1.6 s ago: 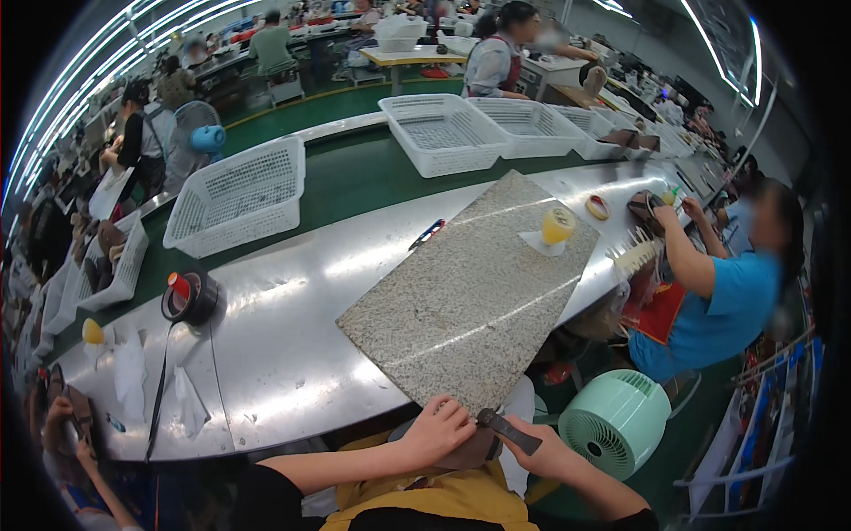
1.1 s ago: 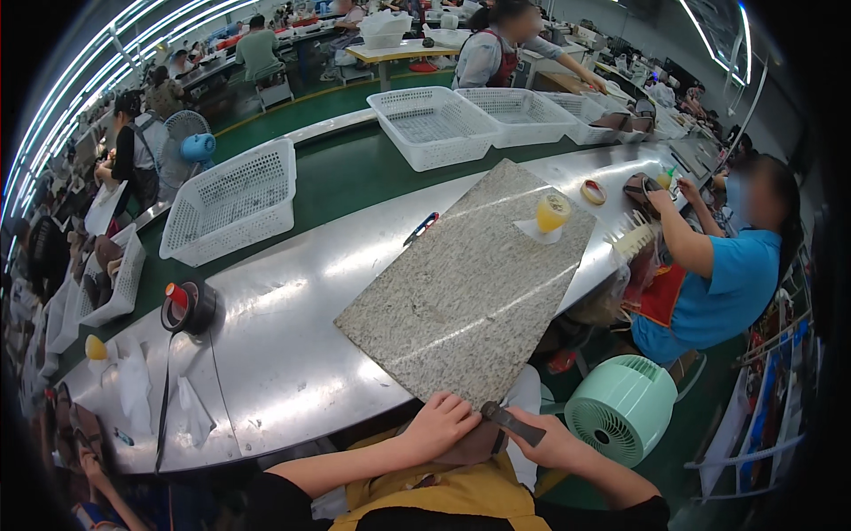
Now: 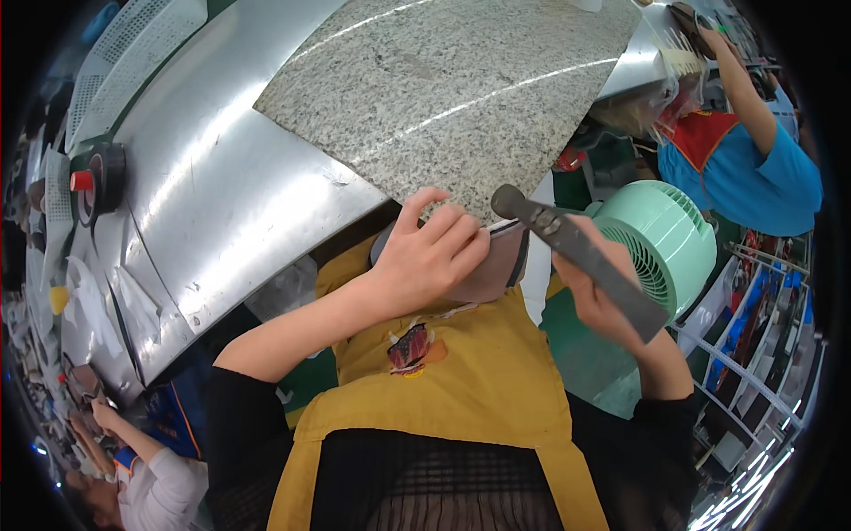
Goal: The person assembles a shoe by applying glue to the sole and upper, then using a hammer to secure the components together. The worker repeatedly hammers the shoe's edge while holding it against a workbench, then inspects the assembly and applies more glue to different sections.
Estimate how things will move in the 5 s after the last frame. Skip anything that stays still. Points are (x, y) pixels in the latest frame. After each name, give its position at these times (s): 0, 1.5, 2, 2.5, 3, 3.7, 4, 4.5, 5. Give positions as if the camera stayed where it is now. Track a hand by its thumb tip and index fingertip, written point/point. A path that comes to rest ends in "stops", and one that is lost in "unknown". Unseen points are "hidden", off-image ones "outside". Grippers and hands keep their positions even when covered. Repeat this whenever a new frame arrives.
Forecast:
cobbler's hammer with wooden handle: (572, 247) (587, 235) (556, 261) (549, 251) (575, 239) (555, 245) (546, 256) (544, 188) (529, 116)
brown fur-lined shoe upper: (472, 265) (473, 264) (470, 270) (468, 271) (475, 270) (476, 275) (469, 274) (476, 269) (459, 306)
left hand: (461, 243)/(479, 233) (463, 238)/(470, 234) (453, 252)/(470, 240) (451, 250)/(462, 240) (457, 244)/(466, 238) (456, 254)/(470, 243) (454, 249)/(465, 241) (461, 246)/(462, 239) (456, 280)/(460, 271)
right hand: (544, 274)/(532, 231) (559, 254)/(545, 233) (547, 270)/(528, 234) (538, 270)/(522, 234) (551, 260)/(536, 230) (543, 269)/(524, 238) (531, 263)/(519, 243) (535, 202)/(525, 168) (477, 291)/(474, 260)

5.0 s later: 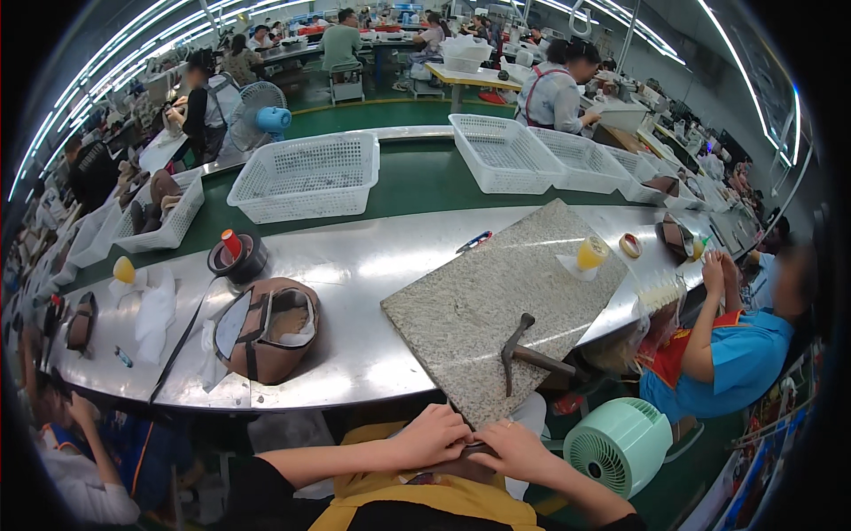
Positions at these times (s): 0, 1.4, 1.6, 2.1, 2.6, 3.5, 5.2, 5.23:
cobbler's hammer with wooden handle: (529, 356) (529, 356) (529, 356) (522, 350) (548, 422) (543, 425) stops
brown fur-lined shoe upper: (459, 465) (463, 442) (466, 442) (457, 439) (454, 440) stops
left hand: (462, 447)/(466, 442) (480, 420)/(477, 416) (484, 416)/(481, 412) (487, 414)/(497, 408) (475, 422)/(496, 411) (475, 425)/(492, 414) (466, 429)/(484, 414) (466, 429)/(484, 414)
right hand: (474, 456)/(476, 438) (508, 422)/(513, 416) (510, 419)/(518, 410) (516, 357)/(522, 339) (532, 424)/(530, 409) (531, 423)/(526, 407) (523, 439)/(513, 413) (524, 437)/(515, 409)

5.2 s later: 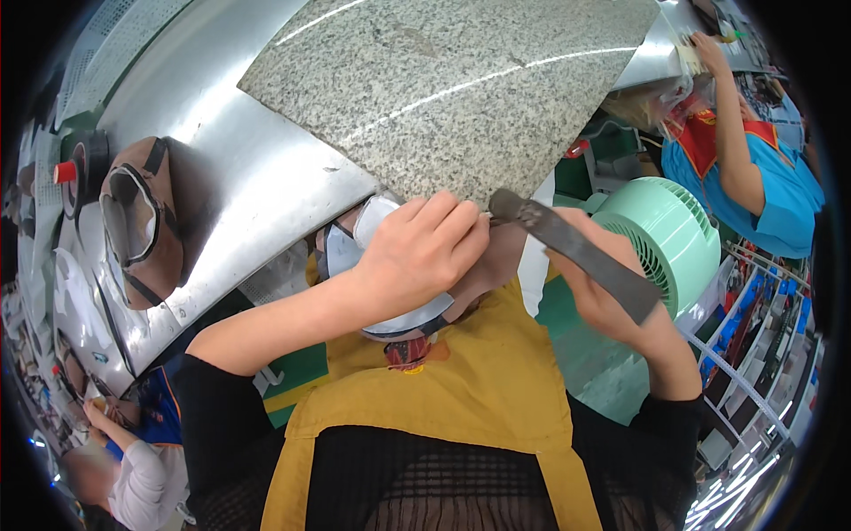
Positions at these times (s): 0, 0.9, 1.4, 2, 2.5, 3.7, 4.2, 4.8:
cobbler's hammer with wooden handle: (574, 246) (559, 255) (556, 259) (544, 266) (554, 257) (532, 248) (552, 234) (537, 117)
brown fur-lined shoe upper: (428, 272) (423, 267) (421, 273) (423, 269) (437, 263) (427, 253) (432, 250) (461, 271)
left hand: (454, 248)/(479, 219) (456, 245)/(474, 218) (440, 247)/(460, 227) (445, 245)/(460, 230) (438, 243)/(452, 230) (467, 292)/(475, 259) (474, 295)/(479, 258) (418, 297)/(439, 282)
right hand: (555, 272)/(537, 222) (544, 270)/(523, 225) (541, 273)/(521, 229) (527, 268)/(515, 236) (524, 275)/(513, 231) (509, 260)/(492, 226) (525, 252)/(510, 224) (521, 128)/(531, 100)

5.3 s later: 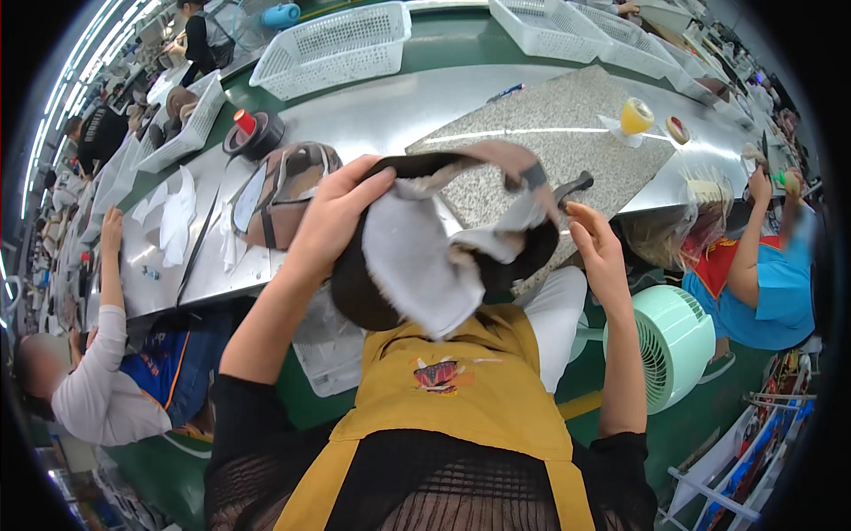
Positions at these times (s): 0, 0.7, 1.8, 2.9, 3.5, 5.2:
brown fur-lined shoe upper: (441, 236) (503, 212) (483, 198) (512, 153) (495, 174) (517, 162)
left hand: (389, 181)/(404, 175) (481, 285)/(504, 228) (469, 291)/(489, 249) (472, 186)/(472, 155) (431, 110)/(425, 100) (479, 97)/(477, 60)
right hand: (572, 226)/(569, 206) (588, 201)/(585, 187) (580, 366)/(580, 365) (568, 339)/(568, 333) (581, 301)/(577, 292) (565, 123)/(566, 113)

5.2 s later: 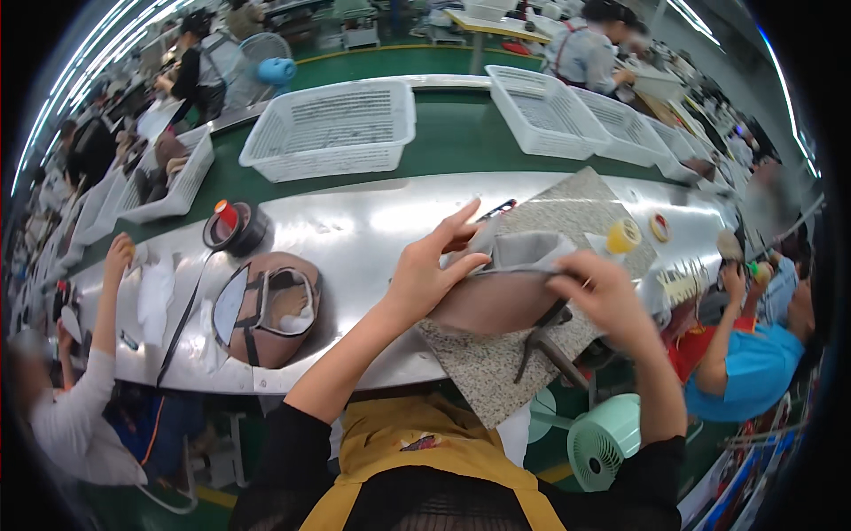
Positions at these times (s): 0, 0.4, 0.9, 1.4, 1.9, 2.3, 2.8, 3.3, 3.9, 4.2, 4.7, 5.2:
cobbler's hammer with wooden handle: (548, 350) (548, 350) (548, 345) (565, 257) stops
brown fur-lined shoe upper: (499, 285) (597, 87) (553, 115) stops
brown fur-lined shoe upper: (269, 309) (269, 309) (302, 269) (479, 325) (488, 336) (488, 336) (477, 328) (485, 333) (489, 335) stops
yellow glue bottle: (622, 236) (622, 236) (622, 236) (622, 236) (610, 234) (671, 251) (574, 320) (527, 279) (538, 349) (549, 286) (560, 290) (556, 304)
left hand: (473, 253)/(478, 211) (366, 326)/(364, 306) (297, 312)/(295, 292) (398, 313)/(432, 327) (567, 242)/(579, 246) (572, 241)/(578, 246) (504, 338)/(503, 309) (495, 342)/(495, 323) stops
right hand: (556, 284)/(558, 269) (625, 89)/(623, 67) (552, 364)/(557, 337) (578, 245)/(583, 227) (595, 236)/(613, 209) (683, 236)/(671, 235) (572, 329)/(590, 284) (511, 287)/(529, 248) (530, 361)/(535, 314) (536, 301)/(550, 252) (548, 302)/(558, 260) (542, 317)/(558, 270)

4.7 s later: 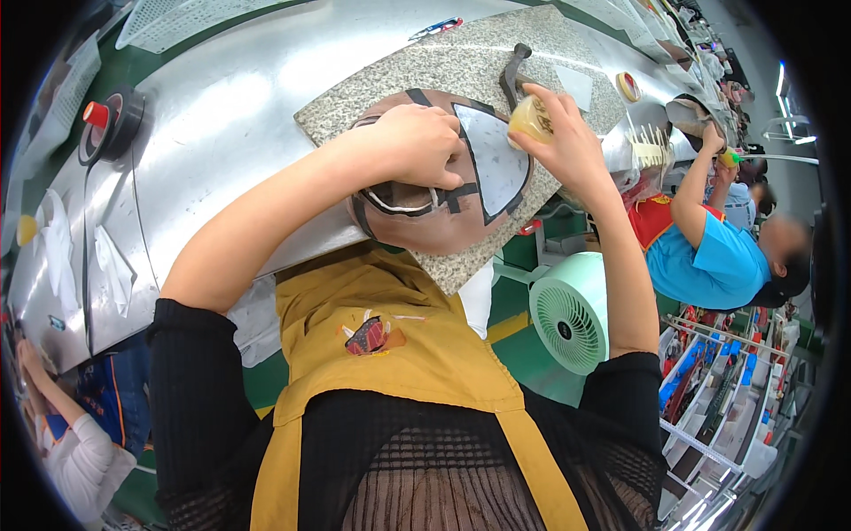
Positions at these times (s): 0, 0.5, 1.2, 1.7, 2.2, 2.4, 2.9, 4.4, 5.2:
brown fur-lined shoe upper: (439, 173) (439, 171) (438, 173) (436, 173) (433, 171) (436, 172) (433, 172) (345, 132) (350, 160)
yellow glue bottle: (532, 121) (533, 134) (504, 102) (540, 122) (528, 194) (540, 181) (514, 208) (620, 96) (620, 96)
left hand: (449, 182)/(445, 159) (450, 181)/(446, 157) (449, 180)/(445, 157) (450, 181)/(443, 158) (450, 180)/(441, 157) (451, 180)/(442, 157) (446, 183)/(441, 158) (236, 127)/(276, 112) (229, 179)/(266, 154)
right hand: (515, 134)/(528, 86) (513, 150)/(534, 93) (488, 120)/(499, 68) (523, 139)/(537, 84) (513, 205)/(523, 149) (517, 201)/(536, 141) (514, 210)/(513, 153) (606, 163)/(599, 142) (467, 199)/(460, 165)

